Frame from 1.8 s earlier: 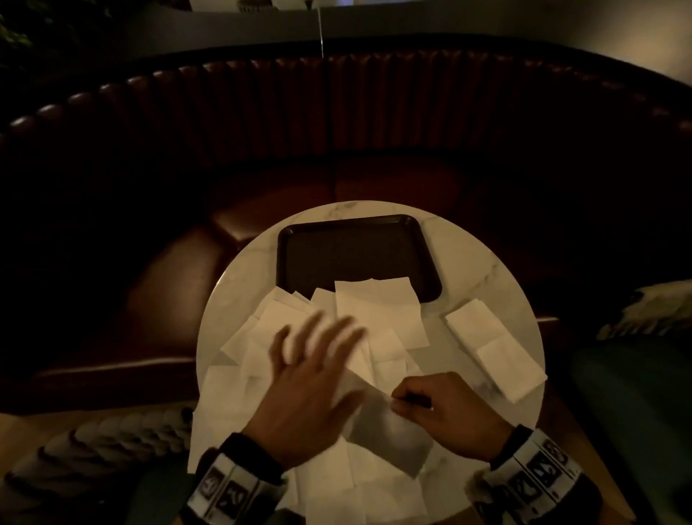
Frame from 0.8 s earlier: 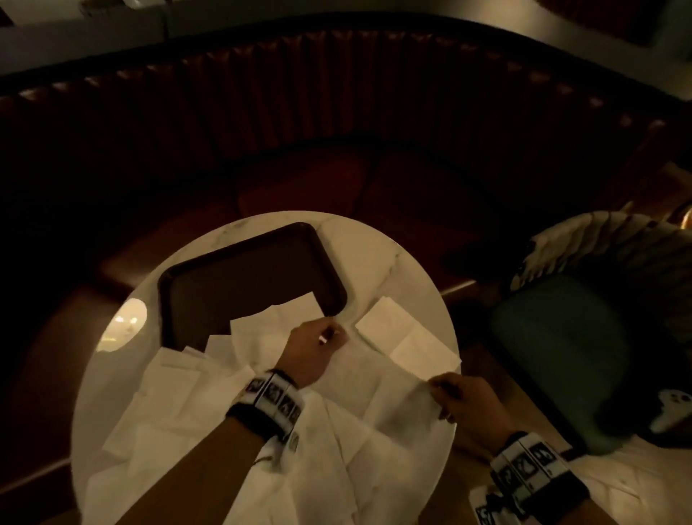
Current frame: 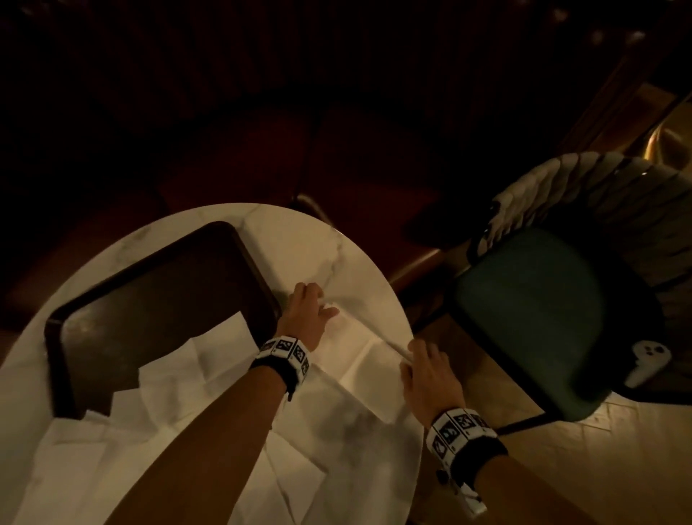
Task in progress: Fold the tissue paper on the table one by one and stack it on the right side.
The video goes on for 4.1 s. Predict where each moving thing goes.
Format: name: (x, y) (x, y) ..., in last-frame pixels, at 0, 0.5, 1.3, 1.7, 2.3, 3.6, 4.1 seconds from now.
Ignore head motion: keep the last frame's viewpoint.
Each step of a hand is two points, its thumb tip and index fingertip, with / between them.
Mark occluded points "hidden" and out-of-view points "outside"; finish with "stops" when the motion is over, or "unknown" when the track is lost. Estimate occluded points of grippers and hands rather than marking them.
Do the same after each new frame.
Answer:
white tissue sheet: hidden (202, 513) outside outside outside outside outside
left hand: (335, 310)/(322, 302) outside/(171, 523) outside outside outside outside outside
right hand: (401, 364)/(408, 350) (352, 411)/(346, 383) outside/(204, 524) outside outside outside outside

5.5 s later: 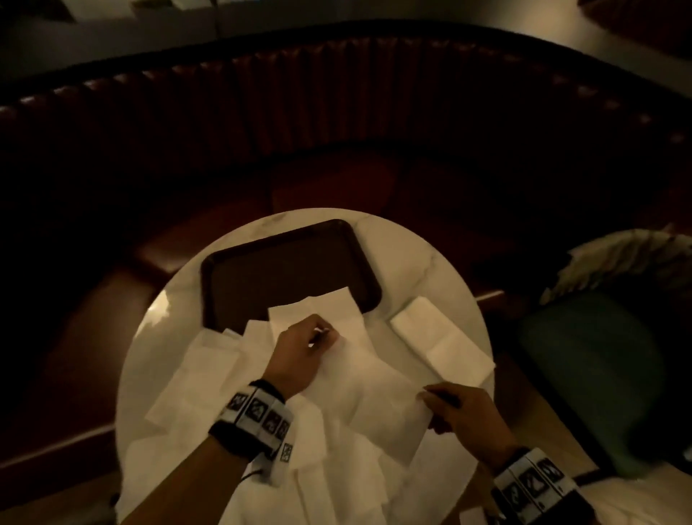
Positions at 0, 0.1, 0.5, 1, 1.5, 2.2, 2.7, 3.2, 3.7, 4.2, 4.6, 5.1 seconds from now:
white tissue sheet: (368, 392) (397, 373) (441, 343) (445, 336) (441, 344) (441, 344) (441, 344) (441, 344) (441, 344) (441, 344) hidden hidden
white tissue sheet: hidden hidden hidden hidden (255, 371) (245, 414) outside outside (272, 501) (383, 400) (444, 345) (449, 339)
left hand: (332, 334)/(334, 338) (373, 312)/(370, 317) (429, 296)/(420, 297) (440, 340)/(440, 330) (290, 393)/(284, 363) (253, 411)/(254, 411) (219, 479)/(228, 465) (227, 492)/(236, 493) (191, 482)/(198, 487) (360, 334)/(355, 336) (426, 299)/(421, 298) (442, 337)/(443, 324)
right hand: (425, 397)/(420, 398) (451, 379)/(448, 381) (483, 353)/(485, 355) (456, 382)/(453, 351) (431, 366)/(432, 342) (292, 455)/(285, 412) (249, 462)/(237, 447) (243, 461)/(237, 471) (318, 424)/(309, 425) (442, 412)/(432, 412) (490, 358)/(491, 348) (455, 360)/(455, 333)

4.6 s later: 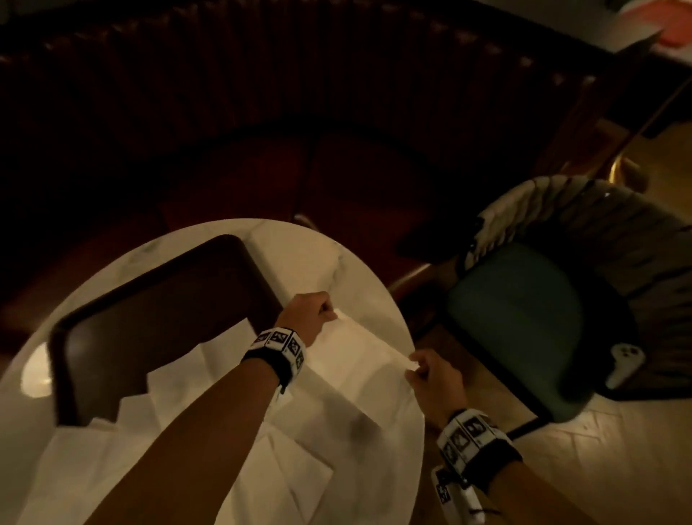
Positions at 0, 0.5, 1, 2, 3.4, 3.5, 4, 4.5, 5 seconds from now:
white tissue sheet: (360, 368) (366, 356) (355, 354) (355, 366) stops
white tissue sheet: (155, 492) (155, 492) (155, 492) (174, 515) outside outside outside outside outside
left hand: (334, 316)/(327, 317) (358, 357)/(359, 338) (340, 371)/(342, 346) outside outside outside outside outside outside
right hand: (410, 371)/(411, 356) (375, 381)/(371, 348) (366, 384)/(363, 348) outside outside outside outside outside outside

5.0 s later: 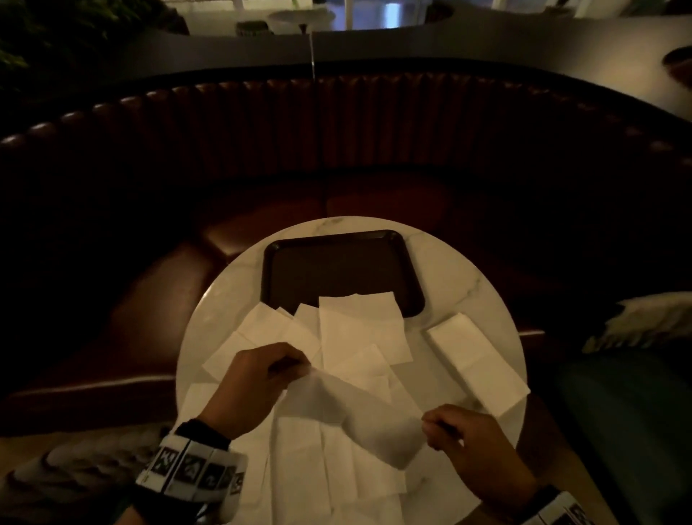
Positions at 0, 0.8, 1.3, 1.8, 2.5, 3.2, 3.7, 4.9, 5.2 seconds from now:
white tissue sheet: (355, 412) (470, 366) (483, 369) (479, 358) stops
white tissue sheet: (335, 460) hidden hidden hidden (325, 440) (329, 441) (321, 500) (428, 380) (487, 352)
left hand: (303, 370)/(311, 369) (470, 316)/(467, 316) (479, 349)/(483, 338) (445, 363)/(450, 349) (279, 475)/(277, 441) (294, 468)/(299, 436) (325, 426)/(332, 417) (399, 326)/(386, 340) (466, 320)/(454, 321)
right hand: (423, 428)/(419, 438) (529, 385)/(532, 397) (507, 377)/(510, 360) (481, 381)/(482, 357) (332, 448)/(351, 439) (356, 428)/(372, 435) (355, 465)/(362, 455) (468, 405)/(464, 404) (519, 390)/(516, 393)

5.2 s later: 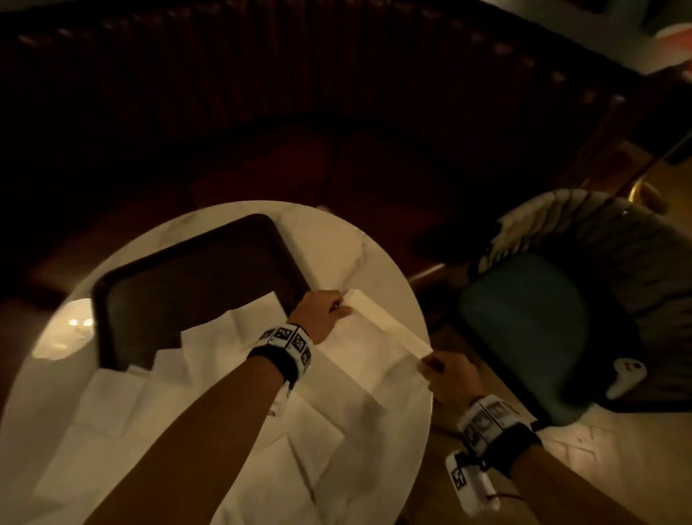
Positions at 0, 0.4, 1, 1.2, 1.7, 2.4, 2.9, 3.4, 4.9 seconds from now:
white tissue sheet: (368, 358) (377, 328) (347, 368) stops
white tissue sheet: hidden hidden outside outside outside outside (234, 479) (212, 495) outside
left hand: (351, 308)/(337, 315) (353, 292)/(343, 293) outside outside outside outside (224, 513)/(222, 453) (187, 496)/(199, 482) outside
right hand: (418, 365)/(418, 367) (420, 340)/(423, 335) outside outside outside outside (293, 491)/(284, 459) (214, 510)/(233, 461) outside

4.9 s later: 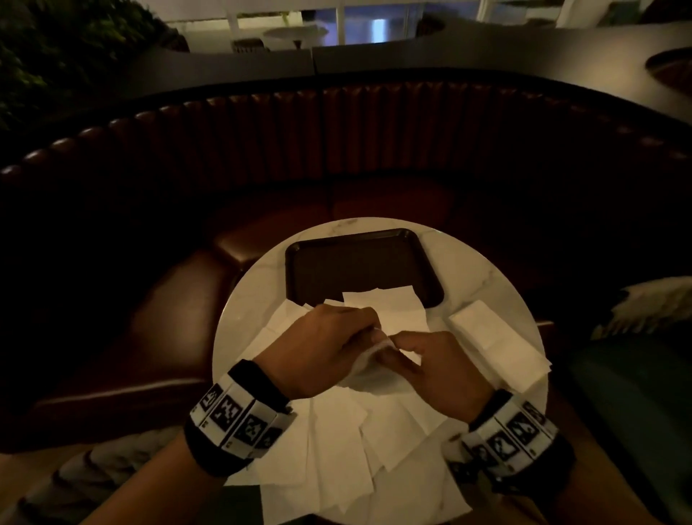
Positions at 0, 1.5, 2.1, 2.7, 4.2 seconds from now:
white tissue sheet: (373, 366) (495, 329) stops
white tissue sheet: (387, 307) (387, 307) (383, 312) (370, 308) (398, 367)
left hand: (377, 333)/(379, 341) (443, 298)/(441, 296) (327, 480)/(320, 449) (306, 425)/(305, 404) (364, 339)/(363, 335)
right hand: (376, 354)/(371, 355) (523, 357)/(528, 346) (391, 319)/(386, 302) (386, 300)/(385, 302) (404, 352)/(396, 331)

